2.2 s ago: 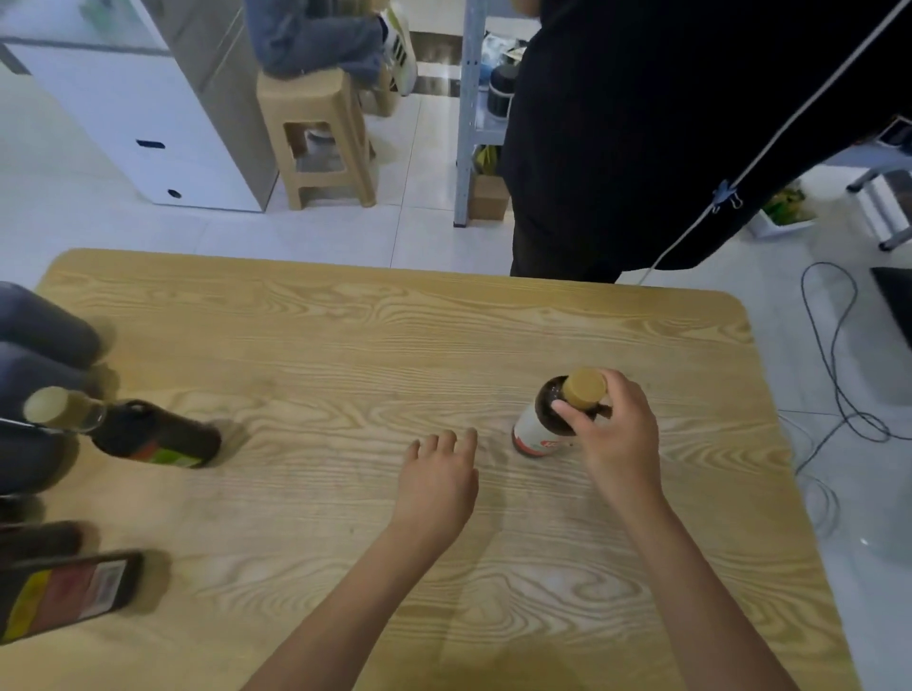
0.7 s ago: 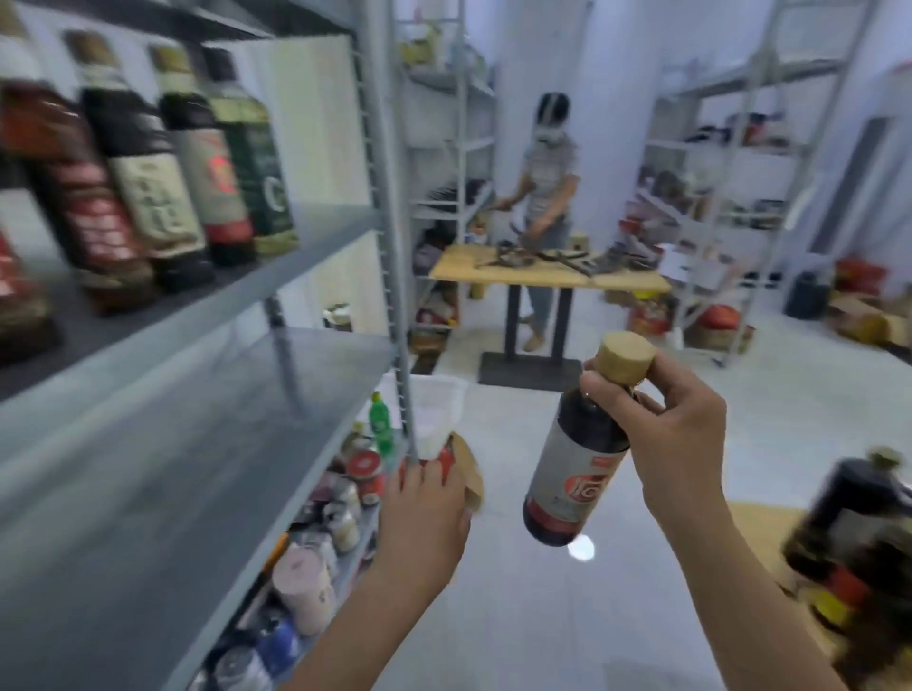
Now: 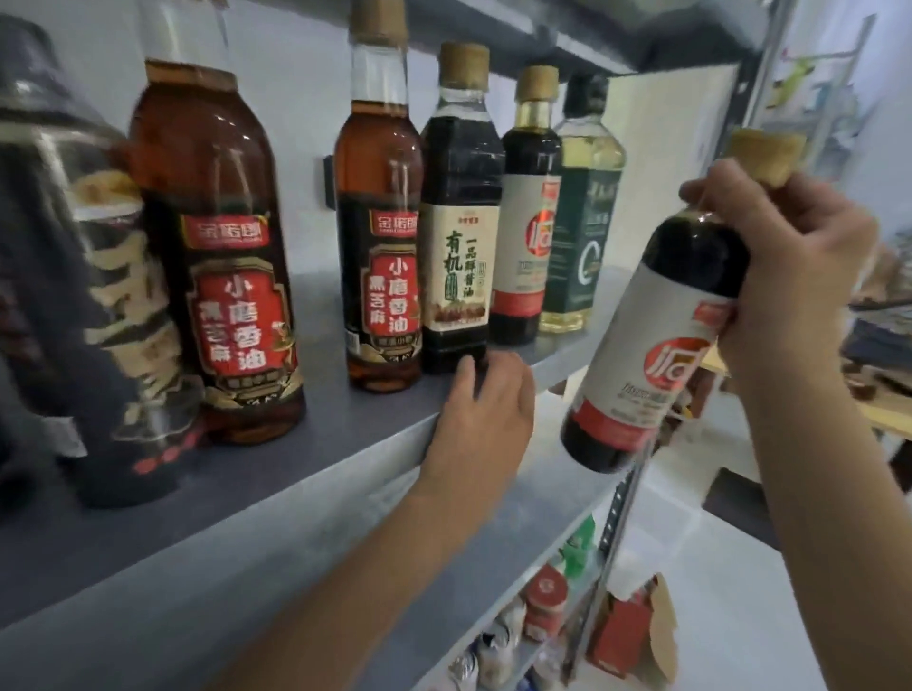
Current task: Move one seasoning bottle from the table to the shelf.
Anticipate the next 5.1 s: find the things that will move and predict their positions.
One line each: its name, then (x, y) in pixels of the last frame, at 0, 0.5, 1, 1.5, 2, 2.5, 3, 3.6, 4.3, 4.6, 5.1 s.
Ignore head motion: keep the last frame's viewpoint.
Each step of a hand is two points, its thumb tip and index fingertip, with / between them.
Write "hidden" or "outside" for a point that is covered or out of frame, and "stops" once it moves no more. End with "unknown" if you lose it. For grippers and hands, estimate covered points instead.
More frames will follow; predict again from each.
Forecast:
soy sauce bottle with grey and red label: (670, 316) (698, 240) (634, 210) (619, 212) stops
left hand: (503, 410)/(505, 366) (568, 363)/(566, 340) (564, 363)/(567, 333) (560, 369)/(564, 334) (563, 407)/(582, 355) outside/(678, 680) unknown
right hand: (716, 164)/(709, 173) (726, 136)/(716, 146) (641, 115)/(641, 137) (603, 240)/(606, 229) (612, 339)/(621, 311) outside unknown

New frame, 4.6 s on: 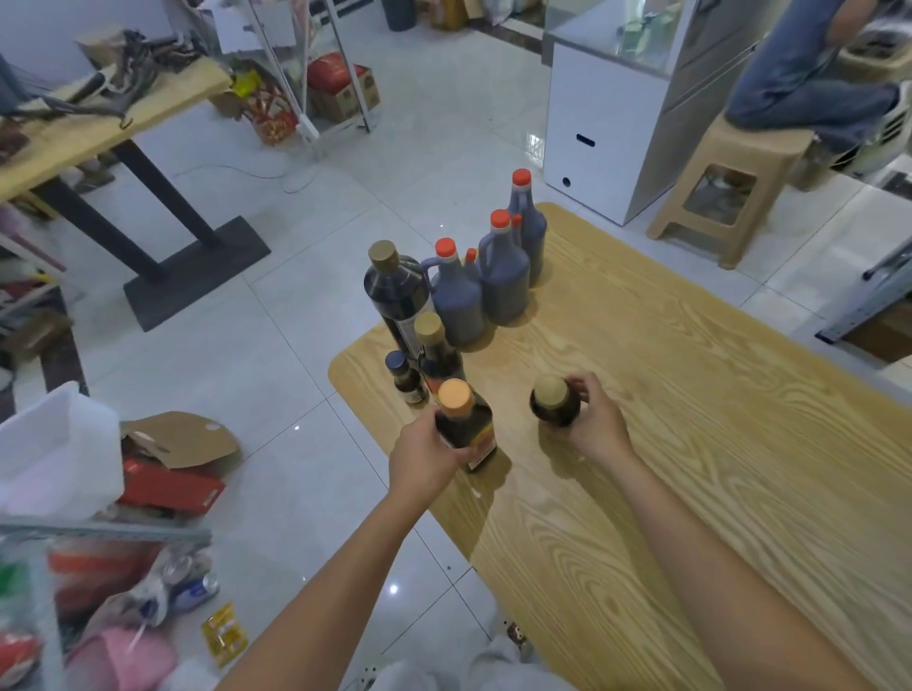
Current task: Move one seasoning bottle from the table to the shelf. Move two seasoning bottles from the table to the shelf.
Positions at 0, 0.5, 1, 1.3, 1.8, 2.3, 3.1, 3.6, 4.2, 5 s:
dark bottle with orange cap and red label: (465, 425) (461, 440) (458, 443) (458, 444) (448, 468) (347, 475) outside hidden hidden hidden
vinegar bottle with lime green label: (554, 400) (530, 422) (530, 418) (527, 423) (531, 434) (492, 455) outside hidden hidden hidden
left hand: (485, 445)/(457, 412) (475, 463)/(450, 428) (474, 465)/(450, 430) (477, 465)/(449, 430) (474, 487)/(444, 443) (364, 451)/(344, 436) outside unknown
right hand: (544, 427)/(562, 385) (520, 461)/(551, 422) (522, 449)/(525, 404) (494, 437)/(532, 407) (503, 460)/(537, 424) (479, 464)/(493, 426) outside unknown

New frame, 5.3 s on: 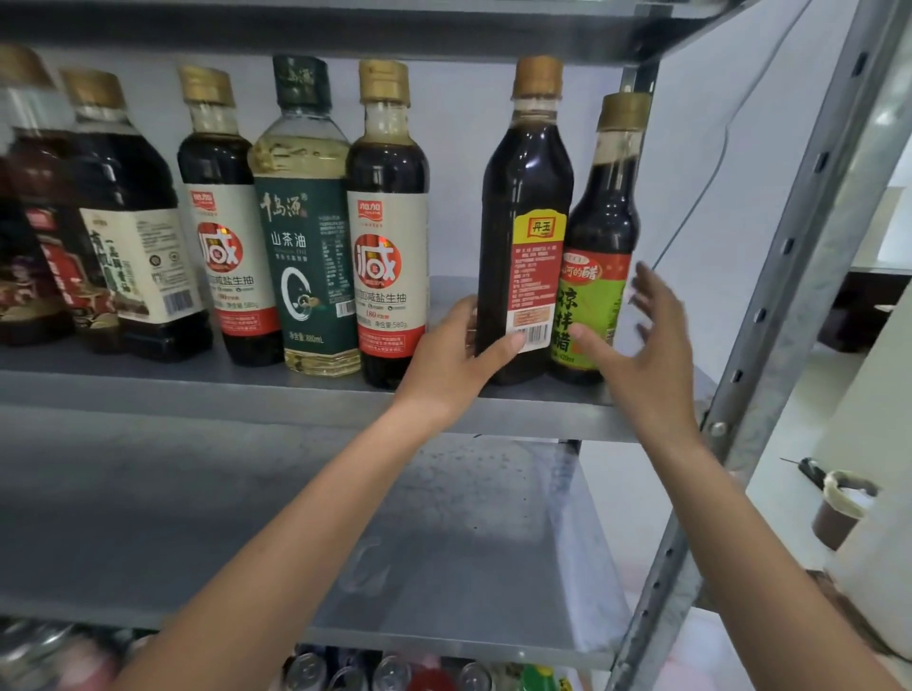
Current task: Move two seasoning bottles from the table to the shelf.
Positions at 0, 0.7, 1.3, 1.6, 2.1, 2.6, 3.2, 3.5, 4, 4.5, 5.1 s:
soy sauce bottle with grey and red label: (388, 235) (382, 226) (359, 215) (350, 213) (352, 209) (338, 207) (327, 225) stops
soy sauce bottle with grey and red label: (228, 228) (228, 211) (237, 205) (229, 204) (229, 200) (225, 199) (223, 216) stops
camellia oil bottle with dark green label: (311, 228) (314, 225) (313, 213) (306, 210) (309, 208) (305, 209) (304, 217) stops
left hand: (525, 335)/(509, 299) (304, 326)/(215, 240) (306, 298)/(226, 238) (301, 293)/(215, 236) (286, 288)/(208, 238) (286, 286)/(209, 243) (260, 397)/(278, 353) (303, 601)/(314, 519) outside unknown
right hand: (575, 323)/(631, 269) (319, 331)/(412, 253) (324, 304)/(392, 251) (320, 300)/(384, 251) (343, 313)/(397, 279) (337, 306)/(393, 273) (332, 397)/(358, 356) (349, 618)/(414, 551) outside unknown

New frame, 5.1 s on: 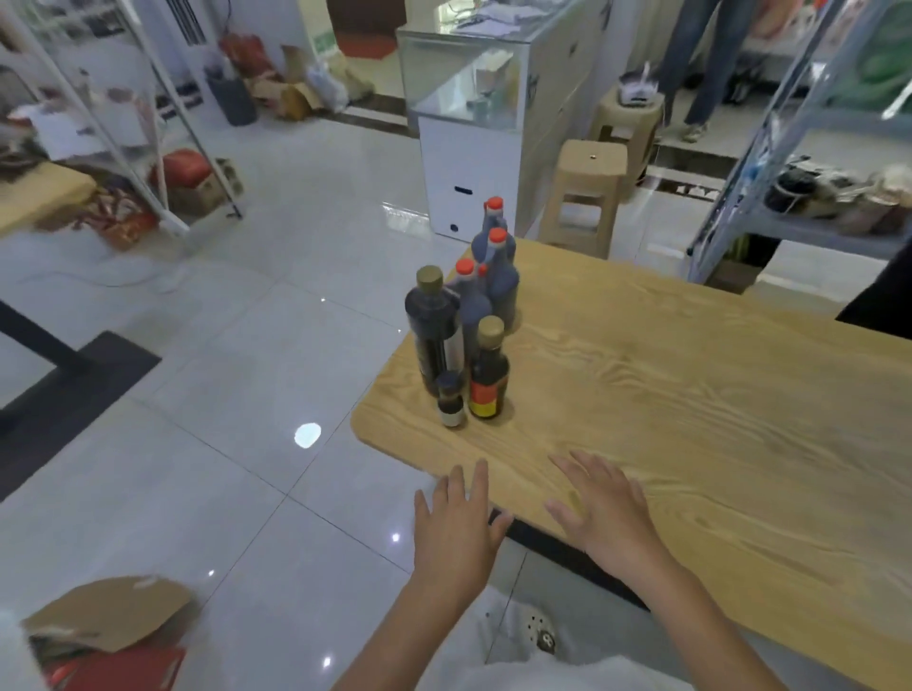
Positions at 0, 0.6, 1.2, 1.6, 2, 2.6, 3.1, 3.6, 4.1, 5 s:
small black-capped bottle with white label: (450, 400) (450, 400) (454, 401) (447, 408) (419, 448) outside hidden hidden hidden hidden
vinegar bottle with red and yellow label: (489, 372) (489, 372) (487, 369) (485, 377) (471, 390) outside hidden hidden hidden hidden
left hand: (508, 504)/(479, 451) (432, 393)/(411, 358) (454, 410)/(458, 389) (448, 412)/(447, 394) (427, 438)/(412, 426) outside unknown
right hand: (545, 492)/(551, 445) (472, 389)/(502, 350) (463, 390)/(488, 355) (466, 400)/(486, 370) (465, 423)/(469, 372) outside unknown

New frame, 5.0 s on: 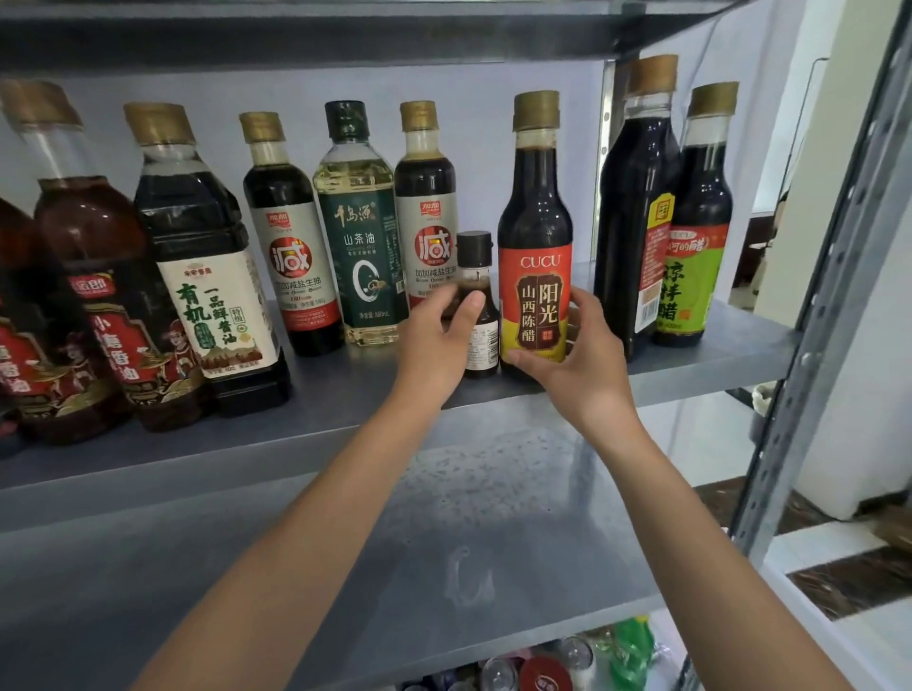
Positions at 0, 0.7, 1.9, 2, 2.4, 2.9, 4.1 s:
right hand: (501, 350)/(549, 288) (541, 370)/(575, 318) unknown

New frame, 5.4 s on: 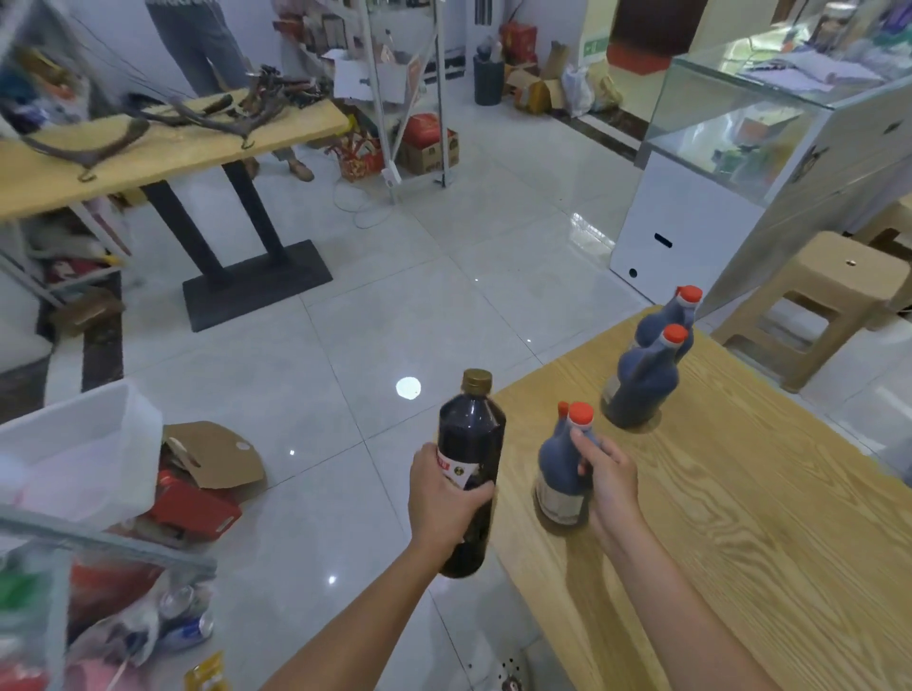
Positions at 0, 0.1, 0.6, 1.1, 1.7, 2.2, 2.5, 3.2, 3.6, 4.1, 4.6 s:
large dark bottle with gold cap: (466, 473) (428, 466) (15, 457) hidden hidden hidden hidden hidden hidden hidden hidden
vinegar jug with red cap and handle: (566, 470) (526, 475) (78, 455) outside hidden hidden hidden hidden hidden hidden hidden
left hand: (494, 485)/(456, 452) (456, 481)/(415, 449) (14, 479)/outside unknown
right hand: (571, 432)/(581, 456) (527, 436)/(535, 452) (57, 372)/(59, 407) unknown

